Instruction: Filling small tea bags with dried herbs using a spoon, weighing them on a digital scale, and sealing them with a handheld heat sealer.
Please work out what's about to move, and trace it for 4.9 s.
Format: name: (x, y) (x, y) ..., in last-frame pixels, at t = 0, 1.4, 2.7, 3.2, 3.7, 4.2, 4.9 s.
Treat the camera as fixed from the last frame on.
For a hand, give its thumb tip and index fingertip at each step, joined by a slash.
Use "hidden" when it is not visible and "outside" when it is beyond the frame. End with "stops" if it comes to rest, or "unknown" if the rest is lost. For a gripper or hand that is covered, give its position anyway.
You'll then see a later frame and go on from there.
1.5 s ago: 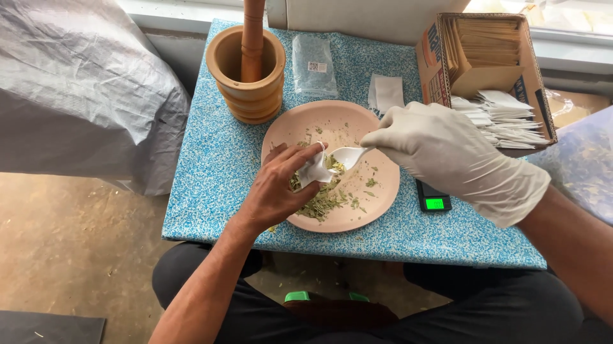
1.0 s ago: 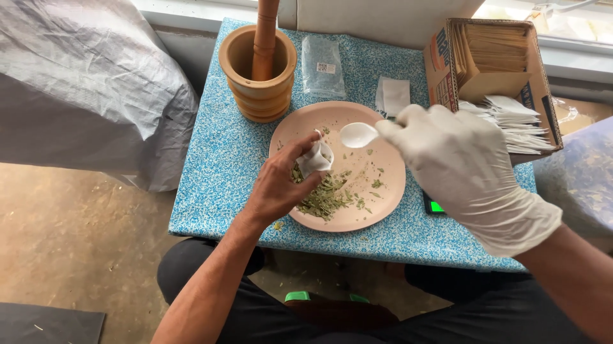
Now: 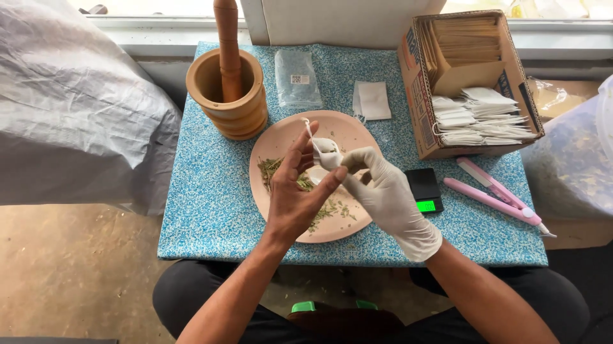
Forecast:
white drawstring tea bag: (327, 155) (359, 162) (427, 177) (427, 177) (415, 177) (422, 183) (408, 181)
left hand: (346, 174)/(312, 121) (344, 180)/(343, 157) (254, 180)/(241, 157) (251, 178)/(240, 156) (247, 178)/(237, 155) (245, 181)/(236, 158) (241, 180)/(222, 153)
right hand: (334, 174)/(339, 166) (353, 174)/(353, 165) (478, 156)/(469, 150) (455, 176)/(451, 171) (422, 188)/(420, 183) (439, 186)/(434, 174) (409, 197)/(416, 180)

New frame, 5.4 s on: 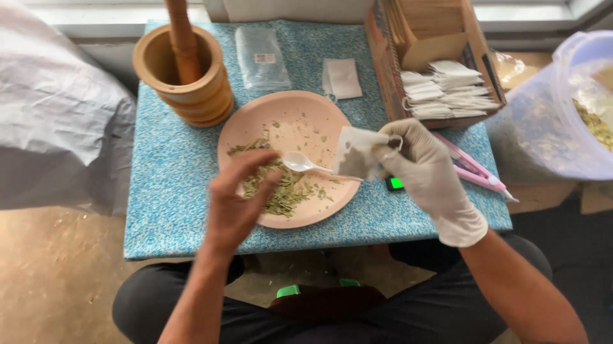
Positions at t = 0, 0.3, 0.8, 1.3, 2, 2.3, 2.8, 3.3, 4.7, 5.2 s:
white plastic spoon: (315, 167) (315, 167) (315, 167) (315, 167) (315, 167) (315, 167) (311, 163) (329, 190) (300, 167) (272, 170)
white drawstring tea bag: (360, 154) (300, 169) (278, 168) (292, 179) (295, 185) (280, 174) (214, 161) (221, 170) (262, 182) (268, 179)
left hand: (280, 174)/(277, 150) (305, 185)/(283, 145) (268, 175)/(268, 164) (278, 177)/(291, 158) (306, 205)/(304, 163) (282, 193)/(283, 160) (226, 177)/(211, 137) (228, 185)/(226, 155) (265, 201)/(265, 168) (275, 198)/(271, 167)
right hand: (371, 147)/(377, 141) (316, 165)/(323, 162) (310, 188)/(302, 139) (316, 197)/(304, 175) (315, 185)/(309, 182) (316, 183)/(301, 158) (324, 168)/(329, 162) (348, 178)/(348, 181) (318, 162)/(309, 153) (310, 138)/(316, 166)

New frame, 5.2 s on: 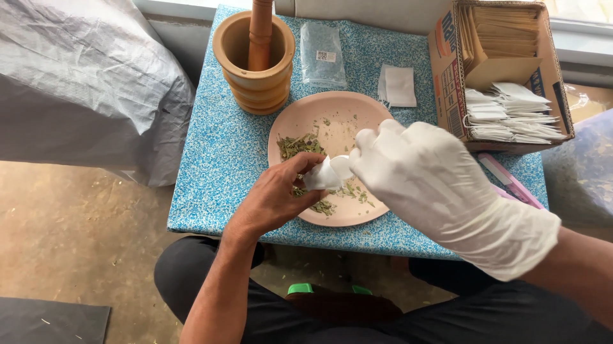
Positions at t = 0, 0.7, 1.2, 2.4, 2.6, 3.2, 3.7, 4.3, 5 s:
white plastic spoon: (345, 166) (374, 182) stops
white drawstring tea bag: (322, 175) (333, 151) (373, 165) (461, 170) (461, 170) (447, 169) (430, 174) (450, 173) (441, 174)
left hand: (326, 194)/(327, 163) (350, 173)/(329, 138) (374, 199)/(355, 137) (282, 167)/(267, 135) (280, 166)/(265, 133) (258, 149)/(245, 128) stops
right hand: (382, 140)/(384, 168) (364, 181)/(365, 166) (378, 172)/(383, 164) (578, 139)/(562, 125) (539, 150)/(530, 137) (454, 185)/(457, 154) (422, 193)/(434, 152) (499, 175)/(484, 160) (457, 186)/(451, 158)

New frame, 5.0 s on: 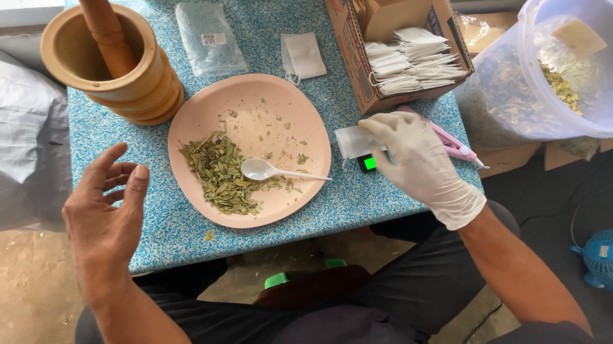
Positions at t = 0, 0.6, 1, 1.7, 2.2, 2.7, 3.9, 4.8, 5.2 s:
white drawstring tea bag: (355, 141) (361, 141) (317, 163) (232, 133) (281, 87) (282, 93) (293, 123) (297, 124) (296, 130)
pink handheld heat sealer: (444, 140) (444, 140) (444, 140) (434, 135) (382, 109) (333, 93) (337, 101) (340, 89) (337, 106)
left hand: (143, 168)/(124, 145) (207, 164)/(209, 144) (319, 187)/(320, 162) (233, 144)/(219, 146) (266, 113)/(271, 100) (281, 121)/(243, 83) (283, 128)/(282, 120) (293, 124)/(291, 120) (249, 113)/(263, 89)
right hand: (376, 148)/(363, 121) (375, 118)/(376, 109) (343, 157)/(337, 139) (425, 155)/(436, 124) (373, 127)/(351, 100) (331, 120)/(314, 93) (329, 138)/(316, 101) (328, 123)/(316, 99) (330, 138)/(315, 112)

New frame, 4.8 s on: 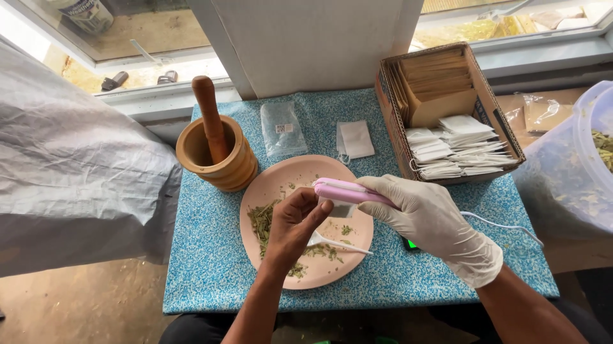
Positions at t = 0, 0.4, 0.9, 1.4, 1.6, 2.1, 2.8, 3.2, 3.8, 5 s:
white drawstring tea bag: (337, 204) (336, 208) (336, 243) (333, 219) (336, 209) (335, 215) (333, 209) stops
pink handheld heat sealer: (356, 193) (358, 203) (352, 231) (355, 210) (359, 202) (359, 202) (353, 197) (350, 198) (351, 195) (346, 194)
left hand: (335, 202)/(335, 198) (297, 196)/(312, 175) (315, 213)/(319, 211) (317, 205)/(329, 188) (296, 201)/(315, 181) (336, 210)/(332, 200) (328, 212)/(330, 196) (329, 214)/(329, 199) (327, 212)/(326, 200) (323, 207)/(328, 201)
right hand: (364, 205)/(356, 183) (365, 217)/(355, 193) (362, 239)/(346, 217) (367, 221)/(351, 193) (367, 211)/(355, 184) (365, 214)/(357, 186) (364, 210)/(354, 182) (362, 210)/(351, 184) (363, 208)/(351, 183) (358, 204)/(344, 189)

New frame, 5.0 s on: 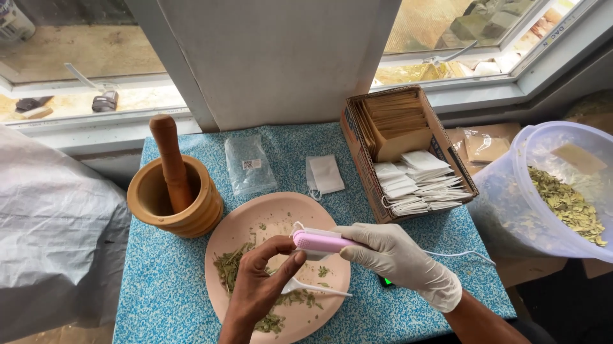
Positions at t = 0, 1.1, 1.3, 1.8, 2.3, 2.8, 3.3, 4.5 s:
pink handheld heat sealer: (330, 243) (333, 248) (337, 247) (343, 237) (332, 238) (333, 239) (335, 242) (332, 244)
left hand: (304, 255)/(308, 246) (292, 256)/(287, 245) (292, 253)/(288, 245) (310, 244)/(308, 229) (304, 246)/(307, 235) (307, 247)/(302, 240) (308, 247)/(302, 234) (311, 255)/(313, 235)
right hand: (341, 252)/(325, 234) (351, 260)/(335, 234) (357, 259)/(340, 235) (359, 248)/(345, 222) (344, 249)/(334, 224) (346, 249)/(335, 224) (346, 253)/(336, 230) (345, 254)/(332, 231)

